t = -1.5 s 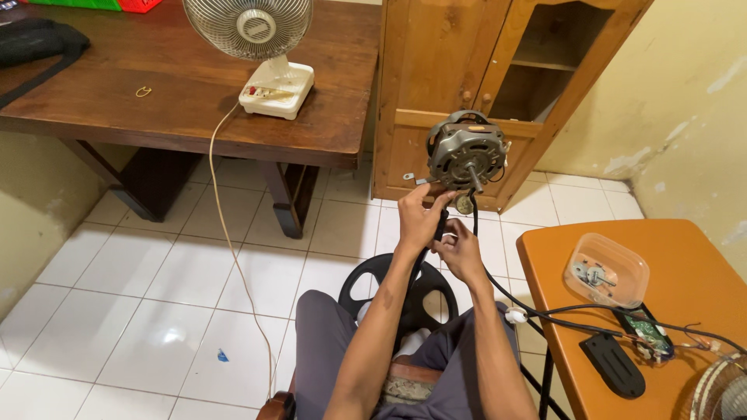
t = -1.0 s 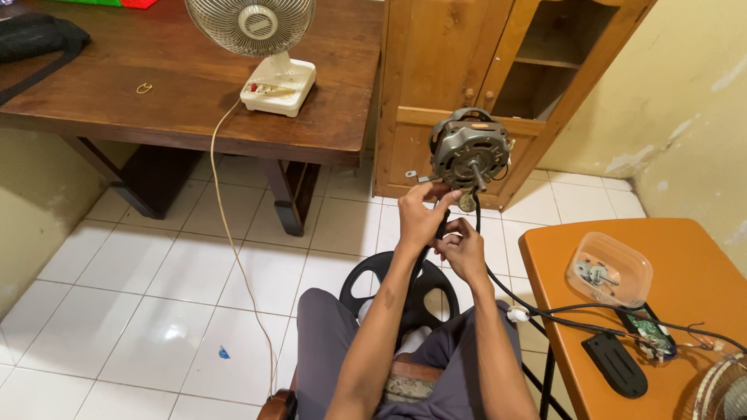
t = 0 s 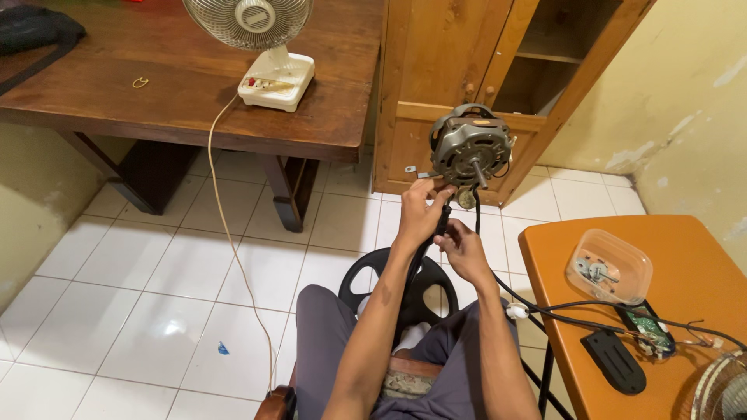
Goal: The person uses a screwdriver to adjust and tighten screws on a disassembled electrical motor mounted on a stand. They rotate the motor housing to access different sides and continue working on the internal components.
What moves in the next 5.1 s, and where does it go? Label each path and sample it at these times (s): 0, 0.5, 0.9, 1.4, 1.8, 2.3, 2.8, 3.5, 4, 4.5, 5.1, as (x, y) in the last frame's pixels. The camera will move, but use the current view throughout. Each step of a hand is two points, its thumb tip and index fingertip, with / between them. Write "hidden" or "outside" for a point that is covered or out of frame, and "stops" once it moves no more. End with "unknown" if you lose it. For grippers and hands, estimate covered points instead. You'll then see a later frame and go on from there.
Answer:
grey metal fan motor: (470, 146) (471, 146) (471, 146) (473, 148) (471, 147) (471, 147) (470, 146) (469, 146) (471, 145) (286, 139) (286, 139)
black-handled screwdriver: (444, 217) (443, 217) (444, 218) (445, 218) (445, 217) (444, 218) (443, 217) (444, 218) (445, 220) (451, 230) (504, 235)
left hand: (450, 191)/(450, 181) (452, 190)/(453, 183) (453, 189)/(448, 184) (455, 192)/(451, 186) (455, 192)/(453, 188) (455, 192)/(456, 185) (452, 191)/(452, 185) (453, 192)/(453, 185) (453, 192)/(453, 184) (460, 201)/(462, 196) (490, 194)/(490, 191)
right hand: (438, 239)/(439, 228) (433, 241)/(439, 229) (434, 240)/(445, 232) (432, 237)/(445, 230) (436, 236)/(443, 228) (436, 239)/(442, 231) (435, 236)/(442, 227) (436, 234)/(445, 228) (435, 235)/(445, 229) (439, 242)/(442, 238) (497, 248)/(500, 243)

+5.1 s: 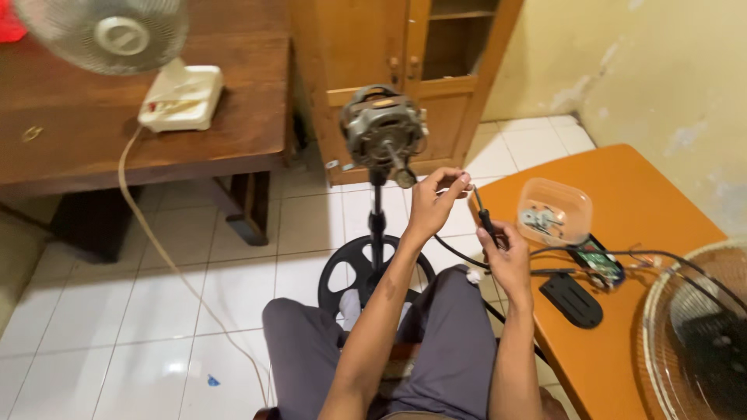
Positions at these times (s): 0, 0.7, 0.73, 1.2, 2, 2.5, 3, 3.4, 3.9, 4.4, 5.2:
grey metal fan motor: (382, 128) (382, 128) (382, 128) (382, 128) (382, 128) (447, 126) (440, 133) (440, 137) (447, 145) (431, 156) (433, 154)
black-handled screwdriver: (486, 218) (495, 205) (494, 205) (504, 211) (499, 205) (501, 146) (475, 149) (477, 147) (503, 154) (484, 172) (483, 166)
long thin metal screw: (455, 191) (476, 205) (475, 205) hidden hidden hidden hidden hidden hidden hidden hidden
left hand: (465, 179)/(466, 176) (474, 212)/(471, 203) (473, 212)/(470, 203) (464, 214)/(463, 201) (436, 203)/(432, 186) (435, 113)/(434, 95) (409, 118)/(427, 112) (413, 123)/(429, 119) (419, 133)/(435, 129) (398, 136)/(416, 140) (455, 192)/(410, 121)
right hand: (480, 231)/(483, 226) (485, 216)/(488, 209) (485, 216)/(488, 209) (495, 219)/(502, 215) (473, 205)/(482, 204) (471, 134)/(482, 118) (447, 133)/(453, 113) (448, 135)/(453, 116) (466, 151)/(484, 145) (454, 162)/(467, 138) (457, 150)/(460, 137)

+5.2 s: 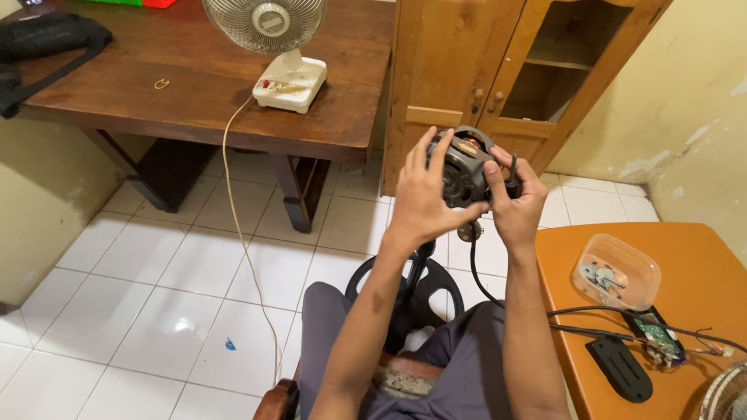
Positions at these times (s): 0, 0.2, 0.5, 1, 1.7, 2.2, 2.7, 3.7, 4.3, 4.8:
grey metal fan motor: (463, 166) (462, 163) (459, 159) (462, 150) (462, 148) (463, 149) (462, 154) stops
black-handled screwdriver: (514, 182) (517, 185) (504, 189) (493, 185) (496, 181) (498, 179) (509, 194) (509, 208) (510, 211) (538, 211)
left hand: (483, 204)/(447, 130) (490, 200)/(447, 120) (469, 197)/(453, 123) (469, 187)/(433, 112) (474, 181)/(432, 107) (473, 188)/(431, 110) (465, 209)/(428, 134) (467, 212)/(431, 138) (467, 215)/(436, 142) (444, 186)/(437, 160)
right hand: (489, 164)/(494, 151) (493, 165)/(494, 152) (480, 176)/(507, 142) (469, 176)/(493, 135) (474, 170)/(496, 134) (478, 170)/(498, 136) (481, 181)/(508, 158) (467, 199)/(500, 157) (467, 204)/(503, 162) (491, 203)/(511, 164)

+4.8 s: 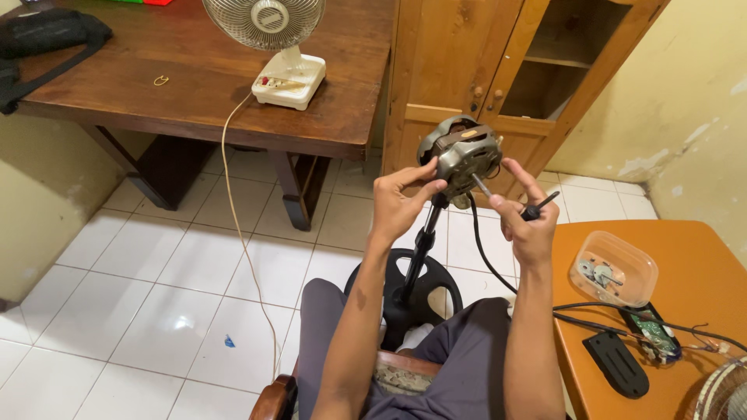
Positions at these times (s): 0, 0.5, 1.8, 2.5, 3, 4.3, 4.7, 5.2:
black-handled screwdriver: (536, 209) (516, 194) (489, 181) (491, 189) (496, 193) (499, 198) (524, 191) (520, 200)
left hand: (442, 183)/(435, 157) (442, 169)/(436, 155) (451, 146)/(432, 136) (453, 150)/(465, 123) (455, 151)/(468, 125) (440, 165)/(448, 129) (435, 164)/(426, 136) (461, 217)/(426, 143)
right hand: (489, 200)/(509, 161) (489, 178)/(489, 170) (434, 192)/(491, 139) (432, 192)/(491, 142) (434, 192)/(492, 146) (450, 196)/(507, 146) (487, 183)/(499, 161) (483, 186)/(497, 169)

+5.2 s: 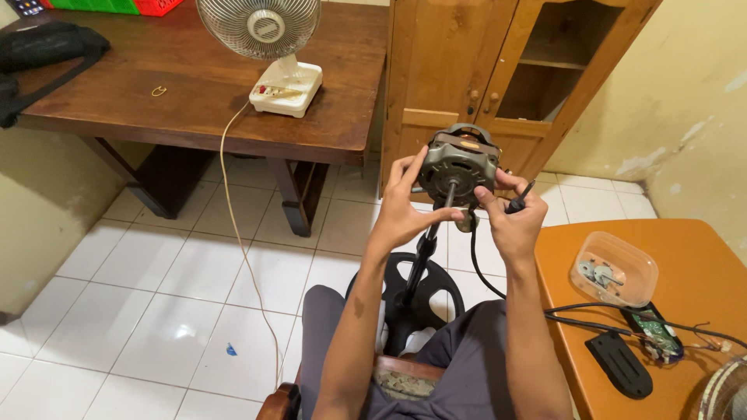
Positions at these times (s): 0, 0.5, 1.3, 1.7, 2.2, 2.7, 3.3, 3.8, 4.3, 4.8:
black-handled screwdriver: (518, 202) (504, 207) (503, 225) (531, 218) (461, 241) (441, 253) (485, 222) (487, 224) (480, 228) (490, 235)
left hand: (460, 220)/(424, 147) (460, 213)/(427, 153) (427, 175)/(426, 140) (412, 149)/(427, 125) (452, 222)/(454, 203) (392, 201)/(407, 199) (452, 223)/(469, 204) (441, 225)/(470, 213) (458, 229)/(461, 208) (450, 223)/(454, 218)
right hand: (481, 189)/(494, 172) (463, 204)/(493, 163) (470, 214)/(481, 181) (509, 201)/(513, 197) (468, 231)/(454, 233) (451, 249)/(440, 256) (481, 233)/(483, 208) (485, 232)/(487, 211) (479, 235)/(482, 216) (491, 241)/(495, 228)

